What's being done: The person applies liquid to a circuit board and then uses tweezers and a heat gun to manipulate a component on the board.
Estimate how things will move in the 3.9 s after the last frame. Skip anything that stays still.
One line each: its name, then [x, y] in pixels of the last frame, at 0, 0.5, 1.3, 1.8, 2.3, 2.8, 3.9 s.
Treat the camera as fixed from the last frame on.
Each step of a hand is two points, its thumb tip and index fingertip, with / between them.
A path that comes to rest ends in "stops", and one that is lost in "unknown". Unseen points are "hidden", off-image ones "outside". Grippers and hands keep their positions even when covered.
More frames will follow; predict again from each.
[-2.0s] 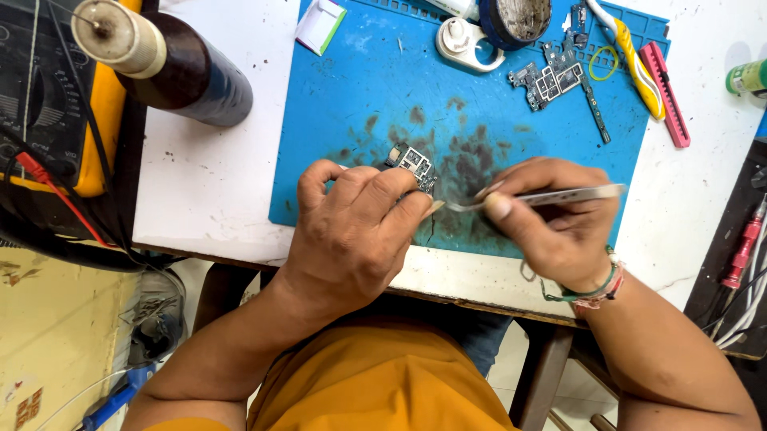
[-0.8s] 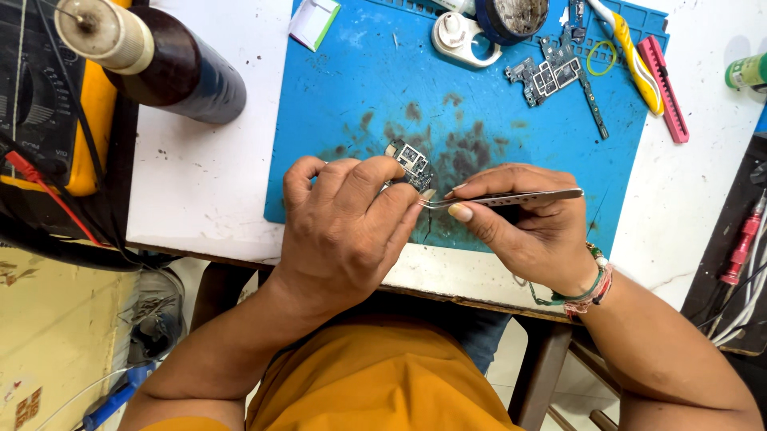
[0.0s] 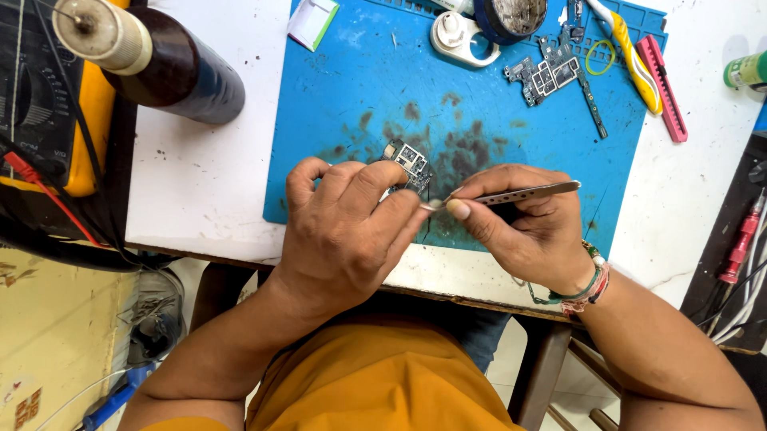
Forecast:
curved metal tweezers: [503, 196] [492, 204] [493, 203] [495, 203] [492, 209] stops

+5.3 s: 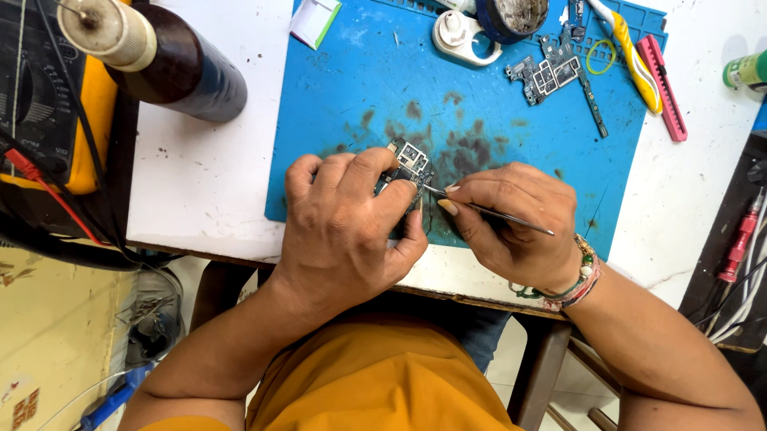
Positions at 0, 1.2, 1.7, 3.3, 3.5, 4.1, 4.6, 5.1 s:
curved metal tweezers: [490, 212] [489, 215] [489, 216] [482, 224] stops
right hand: [454, 202]/[457, 191] [453, 206]/[456, 196] [450, 208]/[455, 200] [446, 215]/[452, 208] stops

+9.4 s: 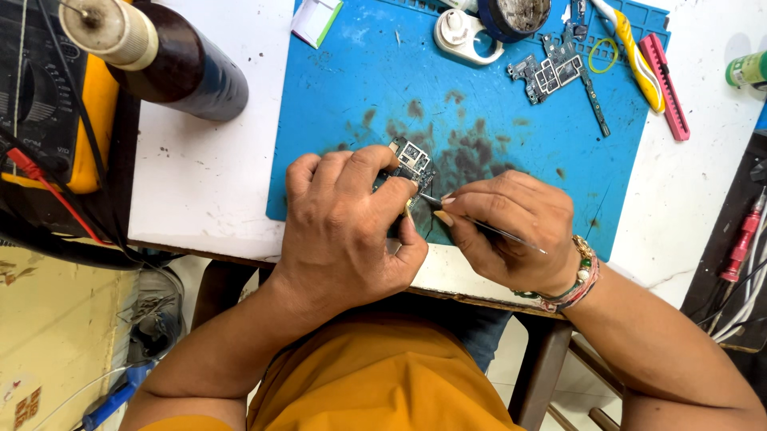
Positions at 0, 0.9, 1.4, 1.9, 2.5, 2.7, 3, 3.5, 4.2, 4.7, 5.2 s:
curved metal tweezers: [483, 224] [480, 228] [492, 218] [536, 178] [558, 179] [559, 178] [540, 181] [539, 181] [519, 175] [530, 168] [510, 176]
small circuit board with silver shield frames and a gold patch: [405, 176] [406, 176] [406, 175] [414, 202] [431, 215] [431, 215] [431, 215] [431, 215] [418, 193] [414, 191] [417, 186]
left hand: [404, 220]/[407, 190] [405, 220]/[407, 190] [405, 222]/[409, 187] [420, 231]/[427, 178] outside/[540, 417] outside/[555, 403] outside/[584, 387] outside/[607, 399] [439, 225]/[446, 207] [430, 210]/[430, 193] [428, 210]/[425, 199]
right hand: [447, 213]/[453, 206] [447, 214]/[452, 207] [454, 207]/[461, 199] [490, 177]/[498, 167] [512, 172]/[520, 164] [511, 174]/[520, 166] [497, 179]/[502, 174] [494, 179]/[497, 171] [480, 186]/[477, 176] [492, 178]/[492, 157] [471, 188]/[469, 174]

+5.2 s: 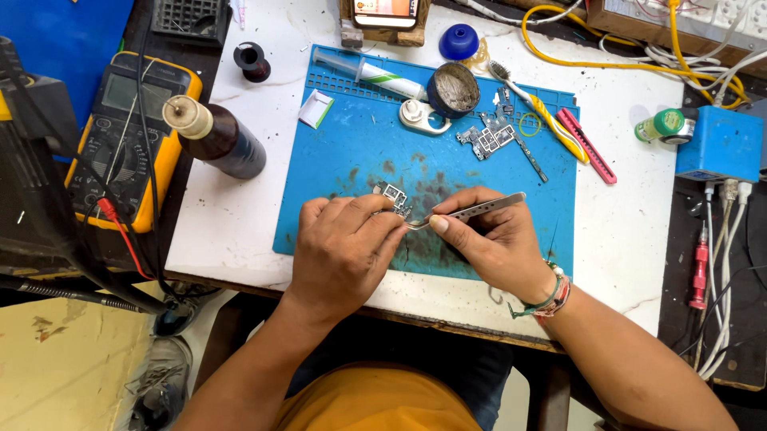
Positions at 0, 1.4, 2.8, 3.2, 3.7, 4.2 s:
curved metal tweezers: [469, 212] [467, 212] [492, 201] [494, 201] [485, 212] [485, 211]
small circuit board with silver shield frames and a gold patch: [389, 207] [387, 206] [402, 211] [408, 209] stops
left hand: [402, 231]/[398, 221] [403, 232]/[399, 226] [403, 238]/[422, 184] [410, 216]/[425, 180] [408, 205]/[415, 180] [406, 206]/[414, 180]
right hand: [440, 223]/[438, 215] [436, 224]/[437, 219] [458, 206]/[462, 200] [459, 206]/[465, 203] [452, 218]/[460, 214] [451, 218]/[459, 213]

